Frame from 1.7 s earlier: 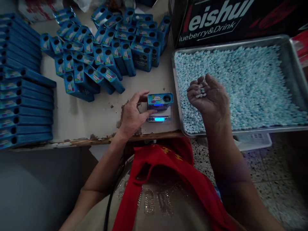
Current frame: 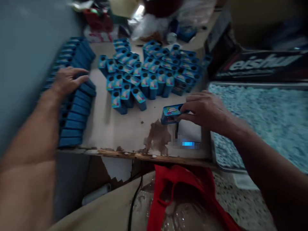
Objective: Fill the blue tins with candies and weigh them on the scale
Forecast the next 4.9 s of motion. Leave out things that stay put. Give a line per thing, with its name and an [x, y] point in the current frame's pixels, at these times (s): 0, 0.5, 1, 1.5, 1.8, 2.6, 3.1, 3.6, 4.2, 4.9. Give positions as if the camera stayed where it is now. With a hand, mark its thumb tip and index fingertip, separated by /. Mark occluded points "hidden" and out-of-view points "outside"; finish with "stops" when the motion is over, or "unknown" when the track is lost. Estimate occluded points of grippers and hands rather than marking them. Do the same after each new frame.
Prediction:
blue candy tin: [84, 81] [97, 83] stops
blue candy tin: [173, 114] [200, 123] [200, 123] [200, 123] [200, 123] [232, 115] [251, 116] [217, 119] [200, 124] [200, 124]
handful of pale blue candies: hidden hidden hidden [255, 128] [254, 131] [276, 110] outside hidden hidden hidden
right hand: [178, 115]/[183, 117] [219, 124]/[220, 123] [234, 129]/[235, 135] [238, 128]/[240, 129] [238, 120]/[240, 123] outside/[268, 92] outside outside [244, 119]/[248, 126] [236, 122]/[238, 125]

